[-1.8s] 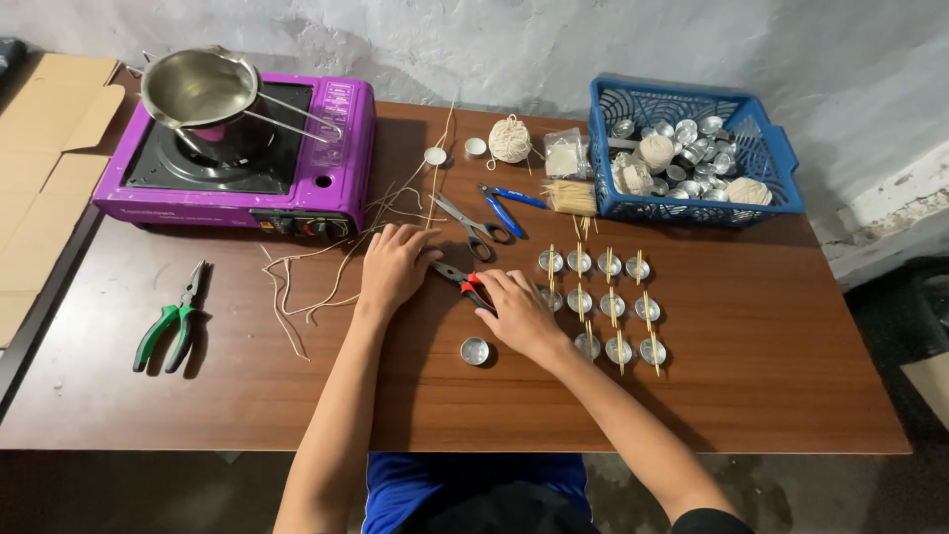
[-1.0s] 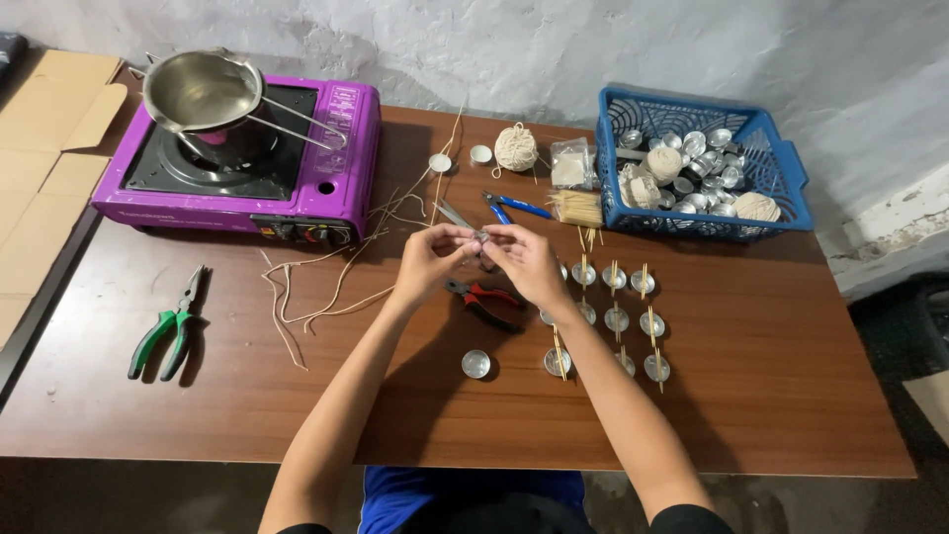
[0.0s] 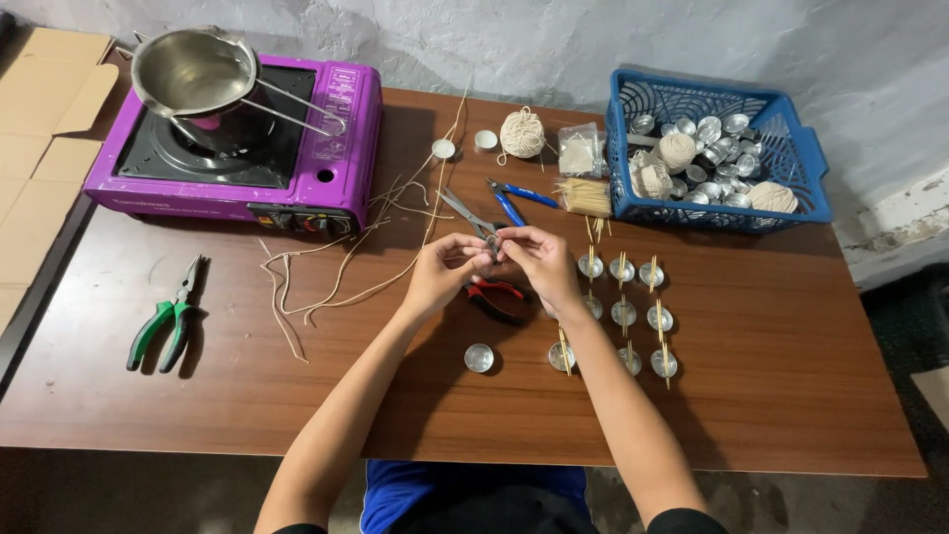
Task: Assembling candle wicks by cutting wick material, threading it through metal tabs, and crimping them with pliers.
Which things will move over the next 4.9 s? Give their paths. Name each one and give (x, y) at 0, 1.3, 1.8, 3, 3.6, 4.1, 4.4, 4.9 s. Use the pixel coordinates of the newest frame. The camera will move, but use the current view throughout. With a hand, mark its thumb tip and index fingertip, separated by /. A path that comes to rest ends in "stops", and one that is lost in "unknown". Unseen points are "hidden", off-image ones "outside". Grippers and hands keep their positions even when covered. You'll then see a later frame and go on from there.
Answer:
blue-handled cutters: (510, 196) (510, 196) (510, 196) (510, 197) (513, 204) (518, 201) (519, 222) (516, 239)
short wick with metal tab: (491, 246) (484, 246) (481, 245) (442, 224) (441, 222) (438, 223) (440, 222) (442, 232)
left hand: (494, 257)/(485, 244) (487, 250)/(478, 229) (482, 248)/(474, 223) (449, 226)/(443, 220) (451, 226)/(443, 220) (449, 226)/(440, 219) (450, 227)/(441, 219) (462, 236)/(451, 223)
right hand: (502, 243)/(499, 231) (500, 245)/(495, 237) (501, 251)/(498, 235) (508, 231)/(527, 194) (516, 226)/(524, 195) (515, 221)/(529, 200) (524, 238)/(512, 217) (518, 256)/(512, 231)

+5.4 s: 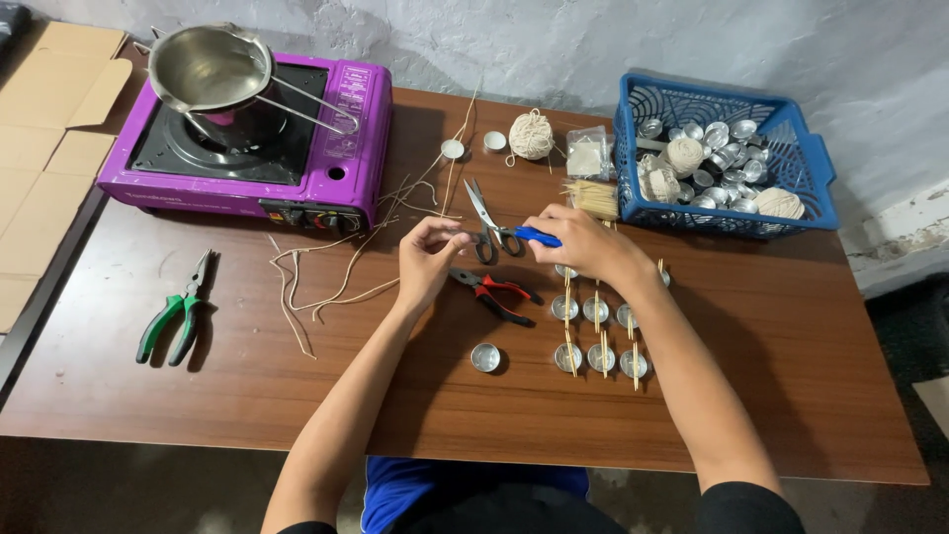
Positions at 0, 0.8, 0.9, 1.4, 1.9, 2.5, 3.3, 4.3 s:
blue-handled cutters: (529, 234) (524, 266) (524, 266) (515, 259) (511, 261) (509, 264) (516, 256) (507, 216)
left hand: (471, 234)/(461, 221) (455, 224)/(448, 216) (456, 225)/(448, 217) (451, 224)/(443, 216) (448, 222)/(441, 214) (449, 223)/(442, 214) (456, 228)/(443, 213) (452, 244)/(435, 235)
right hand: (529, 248)/(525, 228) (523, 269)/(524, 275) (524, 270)/(524, 277) (516, 266)/(518, 274) (514, 260)/(521, 283) (511, 257)/(513, 284) (515, 273)/(522, 260) (550, 196)/(546, 194)

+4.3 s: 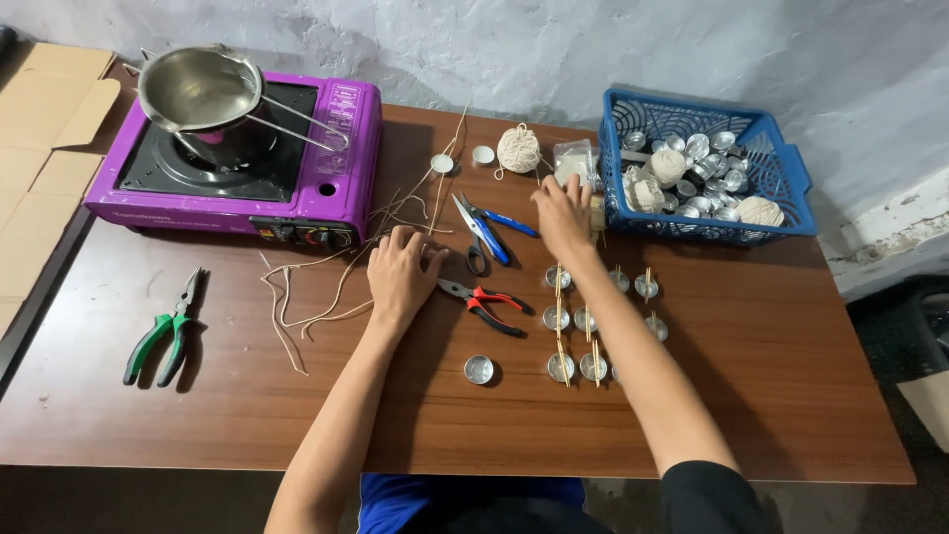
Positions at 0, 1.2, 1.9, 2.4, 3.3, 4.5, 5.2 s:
left hand: (443, 256)/(427, 248) (444, 257)/(427, 242) (466, 245)/(463, 233) (522, 219)/(514, 216) (503, 215)/(492, 215) (445, 268)/(442, 265) (491, 251)/(492, 249)
right hand: (539, 208)/(535, 206) (539, 227)/(528, 223) (551, 226)/(534, 214) (562, 235)/(548, 205) (558, 212)/(556, 200) (550, 207)/(553, 205) (506, 242)/(504, 233)

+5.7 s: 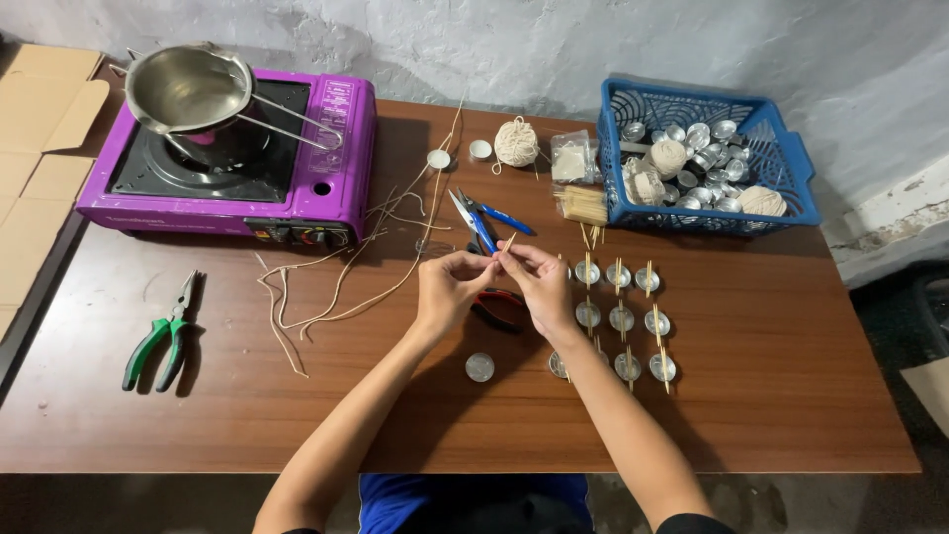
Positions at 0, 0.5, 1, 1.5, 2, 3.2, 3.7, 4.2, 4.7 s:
pair of wooden toothpicks: (503, 252) (499, 260) (502, 264) (500, 264) (505, 264) (498, 275) stops
left hand: (504, 263)/(500, 255) (497, 269)/(496, 260) (493, 273)/(491, 266) (487, 277)/(485, 269) (487, 280)/(482, 272) (499, 281)/(499, 274) (502, 283)/(499, 274) (502, 278)/(498, 274) (509, 276)/(504, 271)
right hand: (498, 254)/(498, 243) (499, 264)/(495, 261) (496, 268)/(497, 260) (503, 271)/(496, 254) (507, 273)/(499, 251) (510, 285)/(500, 269) stops

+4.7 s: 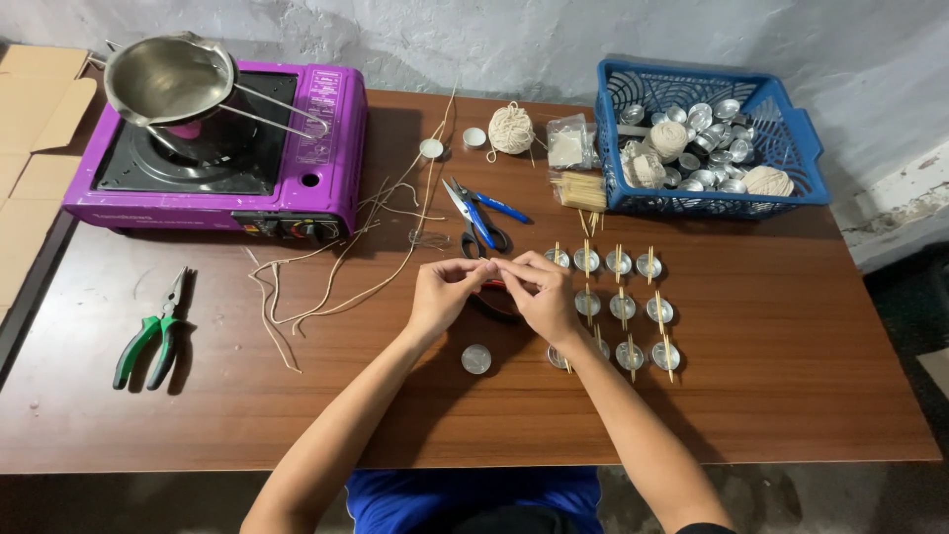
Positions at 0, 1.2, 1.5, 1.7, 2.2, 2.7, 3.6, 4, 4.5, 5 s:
left hand: (502, 265)/(497, 261) (493, 283)/(493, 273) (480, 270)/(485, 265) (469, 269)/(477, 267) (490, 271)/(489, 272) (496, 269)/(494, 262) (498, 269)/(491, 252) (498, 268)/(495, 263) (499, 273)/(496, 265) (496, 279)/(496, 271)

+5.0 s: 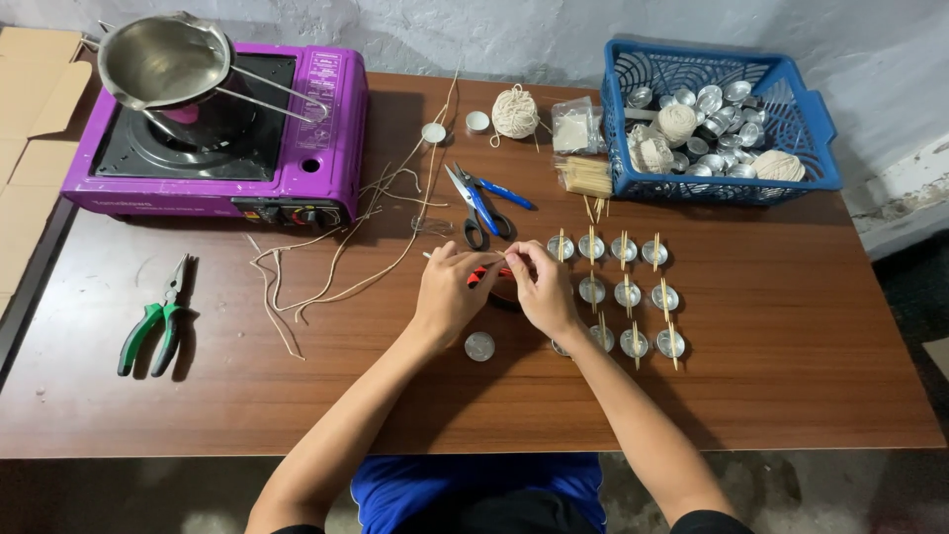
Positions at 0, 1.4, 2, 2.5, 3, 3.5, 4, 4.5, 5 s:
left hand: (499, 266)/(499, 258) (494, 265)/(502, 257) (511, 264)/(512, 258) (496, 269)/(494, 270) (492, 259)/(489, 266) (490, 266)/(490, 260) (485, 269)/(487, 272) (488, 263)/(490, 254) (489, 258)/(487, 258)
right hand: (509, 254)/(506, 256) (501, 262)/(500, 267) (508, 249)/(504, 250) (506, 254)/(502, 254) (514, 258)/(505, 257) (501, 265)/(497, 251) (489, 278)/(485, 277) (501, 270)/(498, 269) (498, 262)/(496, 258)

